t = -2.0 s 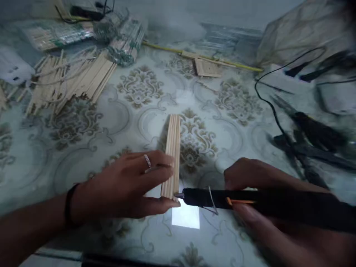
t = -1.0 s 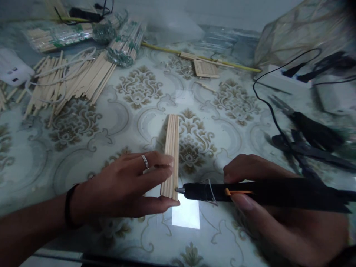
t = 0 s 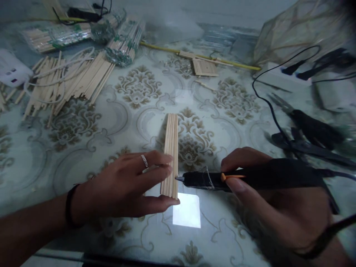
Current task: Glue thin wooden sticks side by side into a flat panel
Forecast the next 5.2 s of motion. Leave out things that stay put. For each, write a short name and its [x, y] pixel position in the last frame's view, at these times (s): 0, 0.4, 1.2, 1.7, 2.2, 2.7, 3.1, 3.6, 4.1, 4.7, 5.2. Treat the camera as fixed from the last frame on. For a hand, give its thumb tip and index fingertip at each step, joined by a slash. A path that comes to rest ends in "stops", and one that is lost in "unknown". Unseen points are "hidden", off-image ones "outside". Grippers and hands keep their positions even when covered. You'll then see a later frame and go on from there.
black hot glue gun: [253, 177] [248, 174] [247, 171] [250, 174] [253, 179] [248, 173] [248, 180] [245, 170] [246, 173] [241, 169] [238, 166]
right hand: [222, 170]/[221, 178] [217, 172]/[218, 177] [220, 167]/[215, 170] [221, 168]/[218, 175] [220, 174]/[220, 181] [221, 168]/[219, 174] [221, 173]/[217, 177] [218, 164]/[214, 169] [216, 169]/[215, 174] [214, 165]/[214, 168] [212, 164]/[211, 169]

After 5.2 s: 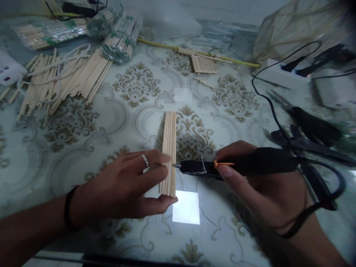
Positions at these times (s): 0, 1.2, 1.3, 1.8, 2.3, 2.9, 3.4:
black hot glue gun: [239, 164] [249, 165] [249, 165] [244, 160] [241, 159] [244, 162] [245, 165]
flat panel of thin wooden sticks: [169, 151] [173, 164] stops
left hand: [170, 191]/[164, 183] [181, 217]/[179, 187] [180, 216]/[179, 185] [183, 221]/[180, 190] [183, 221]/[182, 187] [178, 220]/[179, 187] [176, 213]/[175, 186]
right hand: [212, 163]/[211, 167] [224, 160]/[220, 166] [224, 160]/[220, 166] [217, 158]/[216, 161] [215, 156]/[216, 158] [220, 160]/[217, 161] [218, 162]/[215, 166]

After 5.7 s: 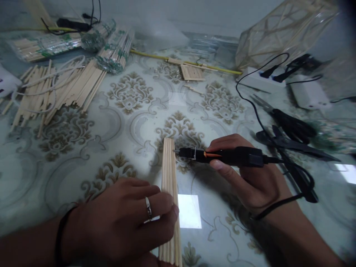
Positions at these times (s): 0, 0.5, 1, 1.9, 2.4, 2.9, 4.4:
black hot glue gun: [221, 156] [222, 157] [225, 158] [230, 162] [236, 166] [242, 173] [233, 166]
right hand: [208, 157]/[206, 156] [209, 157]/[206, 156] [210, 159]/[209, 159] [215, 163]/[211, 163] [219, 169]/[212, 167] [220, 174]/[216, 174] [214, 163]/[211, 167]

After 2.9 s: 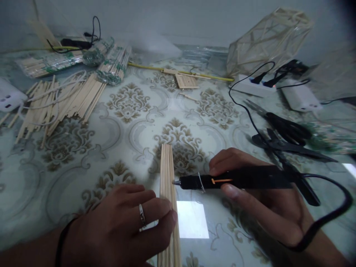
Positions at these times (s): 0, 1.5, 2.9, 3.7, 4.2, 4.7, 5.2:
black hot glue gun: [236, 178] [228, 171] [206, 157] [207, 154] [210, 155] [208, 153] [208, 153]
left hand: [173, 266]/[170, 222] [165, 234]/[172, 219] [175, 263]/[170, 221] outside/[172, 220] outside/[171, 220] outside/[172, 221] outside/[172, 219]
right hand: [216, 180]/[212, 180] [210, 169]/[208, 173] [194, 158]/[197, 157] [194, 158]/[199, 160] [197, 159]/[202, 160] [195, 157]/[198, 157] [194, 158]/[198, 158]

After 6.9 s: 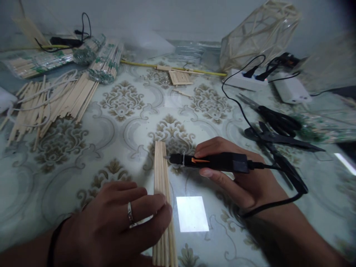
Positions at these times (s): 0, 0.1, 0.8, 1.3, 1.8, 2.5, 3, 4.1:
black hot glue gun: [210, 161] [211, 162] [220, 171] [227, 176] [235, 187] [243, 198] [247, 201] [243, 193]
left hand: [172, 263]/[167, 215] [173, 261]/[167, 213] [175, 259]/[166, 213] [171, 263]/[166, 214] [168, 265]/[166, 216] [165, 258]/[163, 214] [168, 255]/[165, 212] [170, 263]/[164, 213]
right hand: [196, 166]/[197, 165] [197, 168]/[198, 165] [204, 174]/[203, 171] [208, 183]/[208, 181] [216, 195]/[211, 190] [222, 203]/[213, 197] [217, 207]/[211, 200] [218, 201]/[212, 197]

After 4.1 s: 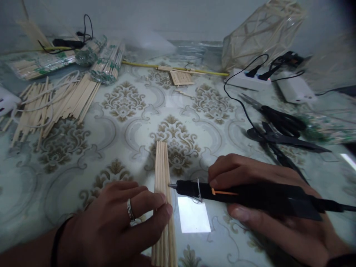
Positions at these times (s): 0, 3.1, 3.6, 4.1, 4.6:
black hot glue gun: [246, 195] [246, 213] [237, 199] [232, 190] [226, 175]
left hand: [173, 265]/[167, 214] outside/[160, 227] outside/[161, 225] outside/[160, 226] outside/[164, 223]
right hand: [221, 203]/[215, 199] [232, 229]/[222, 223] [228, 216]/[218, 211] [220, 192]/[215, 198] [210, 177]/[207, 180]

